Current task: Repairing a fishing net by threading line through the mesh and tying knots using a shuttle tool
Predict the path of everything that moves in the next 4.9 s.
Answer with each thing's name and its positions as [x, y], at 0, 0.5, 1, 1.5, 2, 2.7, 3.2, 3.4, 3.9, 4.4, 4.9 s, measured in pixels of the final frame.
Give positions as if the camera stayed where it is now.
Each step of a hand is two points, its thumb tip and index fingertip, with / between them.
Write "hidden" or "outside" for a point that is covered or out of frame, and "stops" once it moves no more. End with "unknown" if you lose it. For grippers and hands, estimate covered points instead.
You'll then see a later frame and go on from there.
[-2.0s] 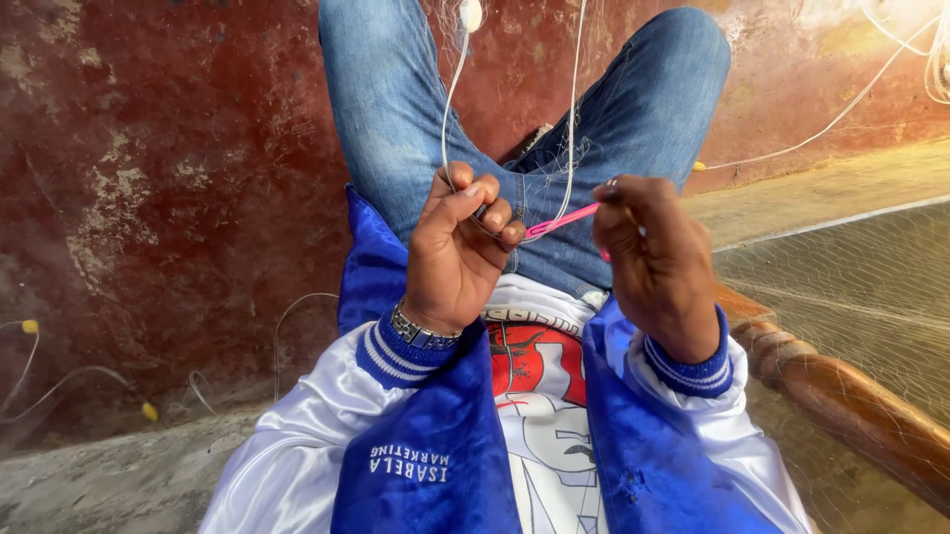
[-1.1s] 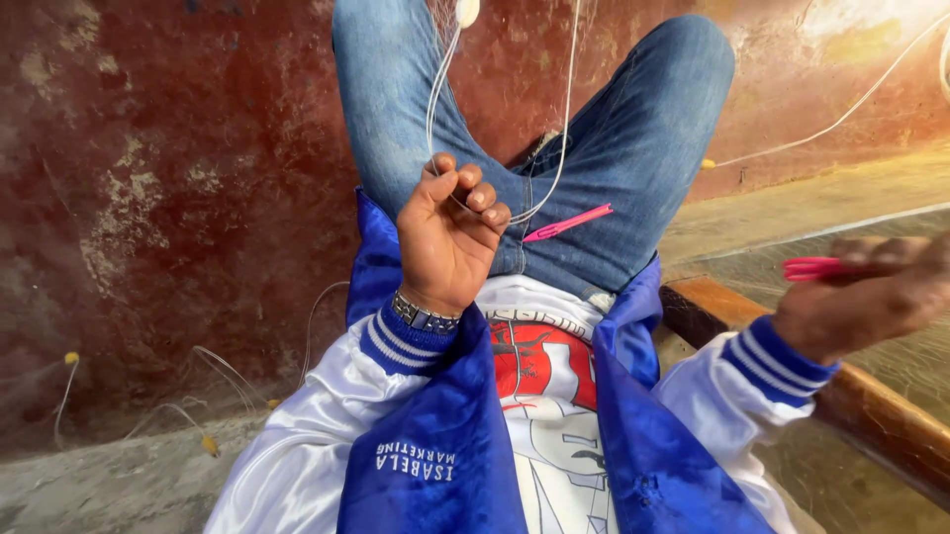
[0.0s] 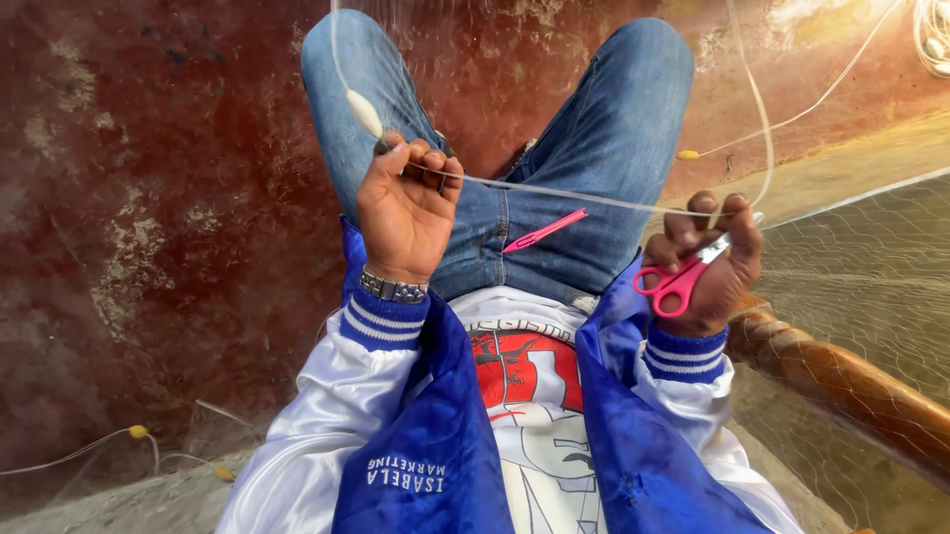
pink-handled scissors: [687, 276] [699, 270] [679, 266] [674, 264] [626, 262] [565, 260] [523, 248] [533, 257] stops
pink netting shuttle: [545, 231] [545, 231] [545, 231] [545, 231] [545, 231] [545, 231] [545, 231] [532, 220] [550, 176] [603, 115] [780, 219]
fishing net with white float line: [364, 113] [402, 124] [304, 137] [356, 105] [326, 118] [315, 129] [324, 134] [318, 136] [335, 158] [329, 187] [317, 147]
left hand: [400, 149]/[394, 145] [417, 151]/[432, 137] [322, 137]/[337, 138] [335, 116]/[370, 101] [361, 123]/[373, 112] [349, 129]/[362, 121] [356, 139]/[373, 131] [353, 139]/[368, 133] [363, 171]/[381, 162] [346, 212]/[364, 202] [344, 136]/[354, 120]
right hand: [751, 217]/[741, 204] [760, 213]/[758, 209] [724, 209]/[726, 201] [716, 211]/[714, 205] [640, 225]/[656, 204] [569, 265]/[571, 250] [522, 252]/[522, 239] [522, 249]/[530, 232] [551, 198]/[552, 187] [589, 108]/[574, 110] [778, 226]/[761, 227]

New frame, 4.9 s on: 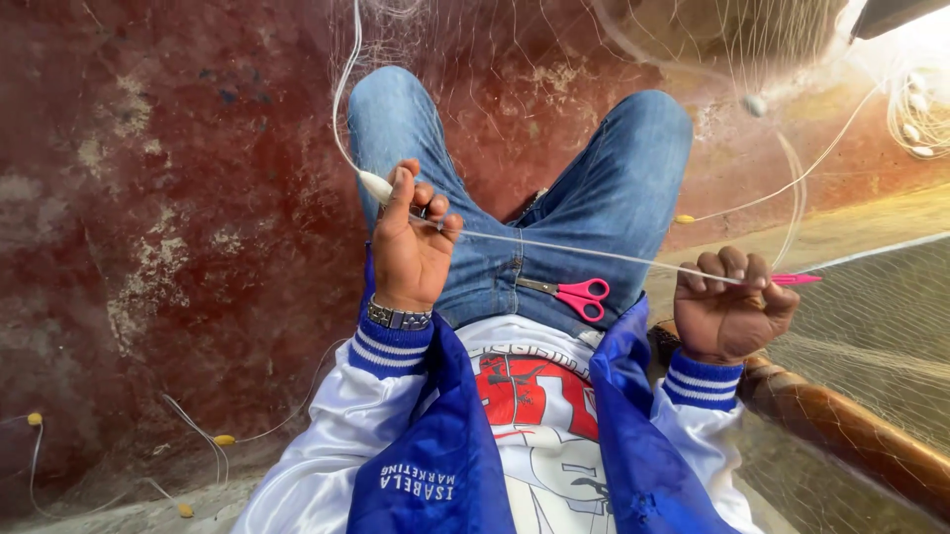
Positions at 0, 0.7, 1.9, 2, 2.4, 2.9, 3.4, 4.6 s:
pink netting shuttle: [778, 280] [763, 291] [743, 268] [727, 258] [709, 247] [695, 214] [541, 260] [680, 167]
fishing net with white float line: [376, 185] [365, 172] [387, 164] [373, 169] [387, 171] [404, 173] [412, 195] [467, 207]
left hand: [401, 178]/[409, 166] [390, 172]/[398, 169] [408, 177]/[434, 178] [385, 182]/[412, 193] [443, 206]/[414, 213] [467, 227]/[432, 230] [487, 260]/[450, 260] [546, 295]/[507, 278]
right hand: [775, 288]/[760, 287] [757, 290]/[738, 307] [741, 273]/[723, 278] [727, 262]/[708, 269] [709, 252]/[693, 254] [680, 232]/[709, 213] [565, 273]/[554, 254] [682, 195]/[650, 163]

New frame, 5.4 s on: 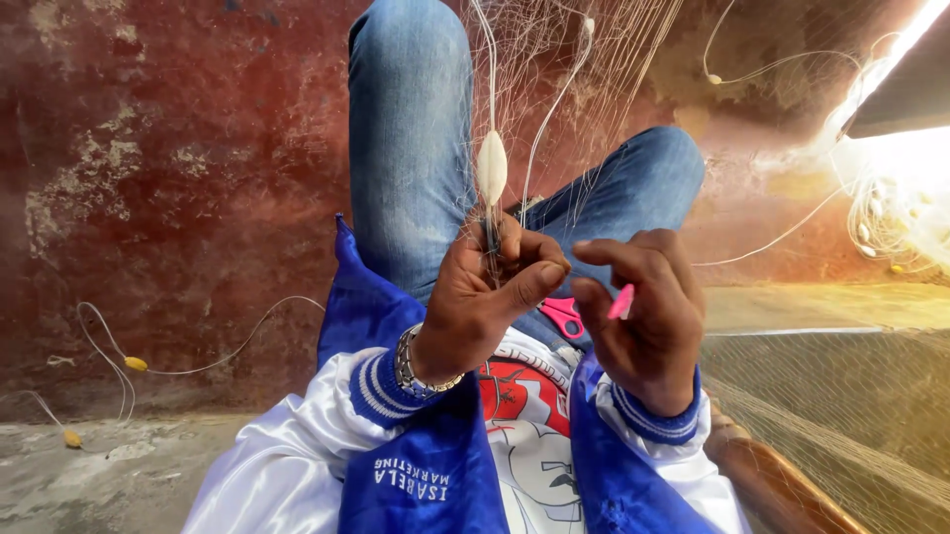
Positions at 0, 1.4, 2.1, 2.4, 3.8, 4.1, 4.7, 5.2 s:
pink netting shuttle: [622, 303] [618, 293] [589, 239] [572, 252] [591, 321] [637, 476] [711, 420] [668, 499]
fishing net with white float line: [491, 168] [478, 168] [473, 171] [483, 173] [483, 173] [472, 162] [471, 162] [488, 186]
left hand: [548, 280]/[512, 258] [541, 261]/[508, 253] [542, 266]/[500, 265] [549, 270]/[502, 267] [549, 264]/[508, 267] [535, 258]/[491, 250] [533, 256]/[495, 246] [570, 296]/[516, 268]
right hand: [572, 284]/[583, 249] [562, 261]/[562, 248] [585, 235]/[581, 220] [565, 263]/[579, 220] [578, 324]/[564, 286] [597, 464]/[615, 471] [696, 428]/[681, 398] [648, 504]/[647, 474]

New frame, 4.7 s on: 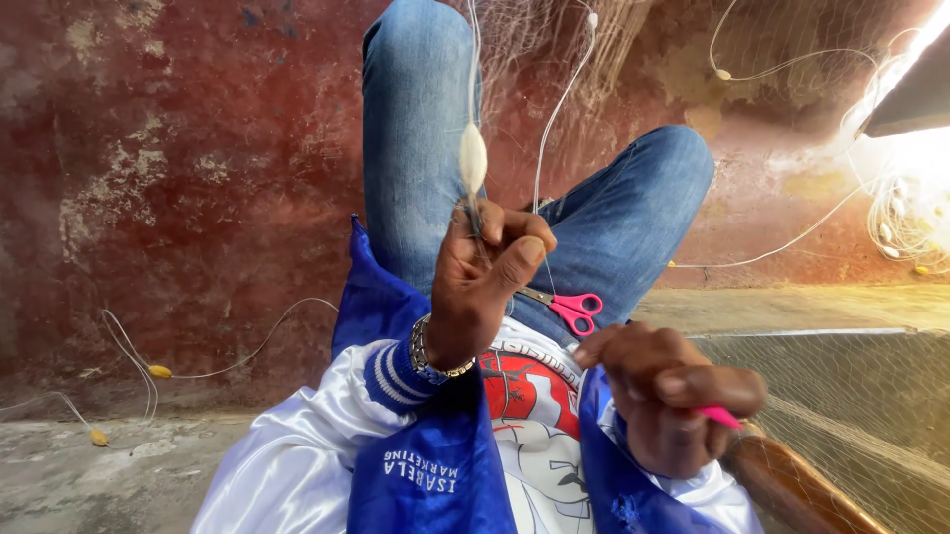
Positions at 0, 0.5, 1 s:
pink netting shuttle: [712, 414] [667, 492] [605, 251]
fishing net with white float line: [472, 159] [489, 183] [485, 157]
left hand: [535, 252]/[496, 242] [572, 292]/[517, 264] [534, 252]/[509, 253]
right hand: [697, 422]/[682, 392] [647, 497]/[646, 467] [586, 246]/[578, 227]

